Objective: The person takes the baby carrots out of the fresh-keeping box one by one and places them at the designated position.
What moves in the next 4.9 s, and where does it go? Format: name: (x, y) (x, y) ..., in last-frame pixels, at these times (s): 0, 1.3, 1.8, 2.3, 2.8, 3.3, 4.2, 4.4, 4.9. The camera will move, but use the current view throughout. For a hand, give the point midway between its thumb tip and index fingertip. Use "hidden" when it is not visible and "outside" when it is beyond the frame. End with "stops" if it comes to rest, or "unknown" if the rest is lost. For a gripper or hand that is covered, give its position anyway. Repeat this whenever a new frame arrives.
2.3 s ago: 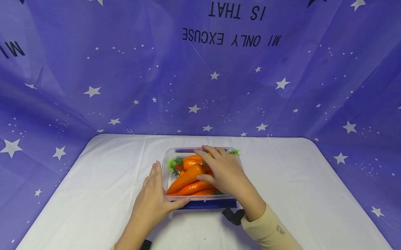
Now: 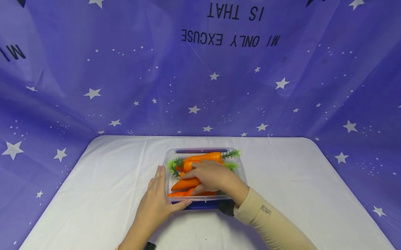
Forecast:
orange carrot with green top: (190, 183) (226, 153) (246, 148) (256, 150) (256, 154) (252, 159) (251, 162) stops
right hand: (184, 189) (220, 153) (240, 145) (252, 146) (253, 151) (249, 156) (248, 159) stops

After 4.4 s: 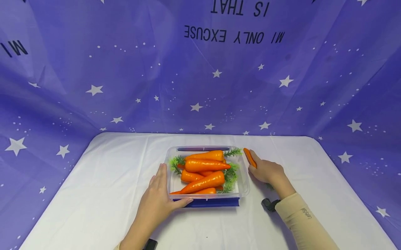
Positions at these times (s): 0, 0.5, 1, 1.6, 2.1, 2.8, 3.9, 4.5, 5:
orange carrot with green top: (205, 165) (205, 165) (205, 165) (205, 165) (205, 165) (200, 165) (199, 166) (202, 161) (212, 155)
right hand: (251, 158) (251, 158) (254, 142) (223, 139) (205, 153) (193, 164) (192, 166) (196, 161) (204, 153)

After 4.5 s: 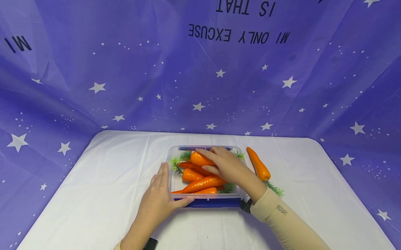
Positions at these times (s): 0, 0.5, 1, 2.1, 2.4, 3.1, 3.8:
orange carrot with green top: (204, 160) (214, 155) (234, 148) (271, 149) (272, 151) (271, 157) (271, 159)
right hand: (198, 160) (206, 153) (226, 143) (267, 142) (267, 145) (266, 152) (266, 156)

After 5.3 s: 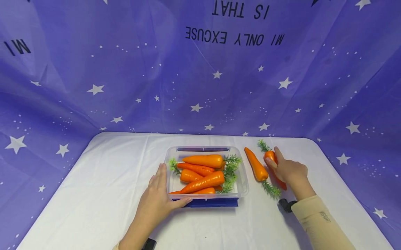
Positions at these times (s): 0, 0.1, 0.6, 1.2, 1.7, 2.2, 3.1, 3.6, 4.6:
orange carrot with green top: (206, 182) (206, 182) (206, 182) (206, 182) (202, 183) (202, 184) (202, 179) (200, 168) (225, 154)
right hand: (271, 155) (269, 150) (239, 139) (204, 161) (196, 178) (194, 183) (195, 178) (197, 168) (218, 154)

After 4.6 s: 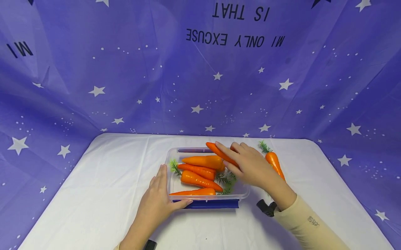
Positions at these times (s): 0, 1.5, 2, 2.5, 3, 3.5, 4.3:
orange carrot with green top: (226, 156) (288, 157) (293, 162) (291, 163) (290, 164) (293, 171) (294, 172)
right hand: (219, 155) (281, 152) (286, 157) (286, 161) (285, 162) (286, 163) (280, 149)

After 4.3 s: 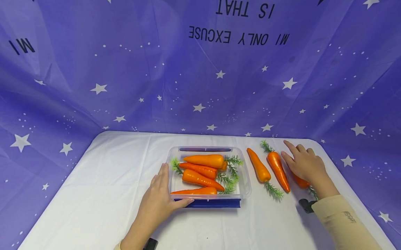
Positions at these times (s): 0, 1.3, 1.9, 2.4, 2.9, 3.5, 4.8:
orange carrot with green top: (206, 161) (206, 161) (203, 160) (203, 161) (205, 163) (206, 162) (274, 157)
right hand: (282, 149) (204, 156) (201, 162) (199, 163) (200, 165) (202, 163) (269, 154)

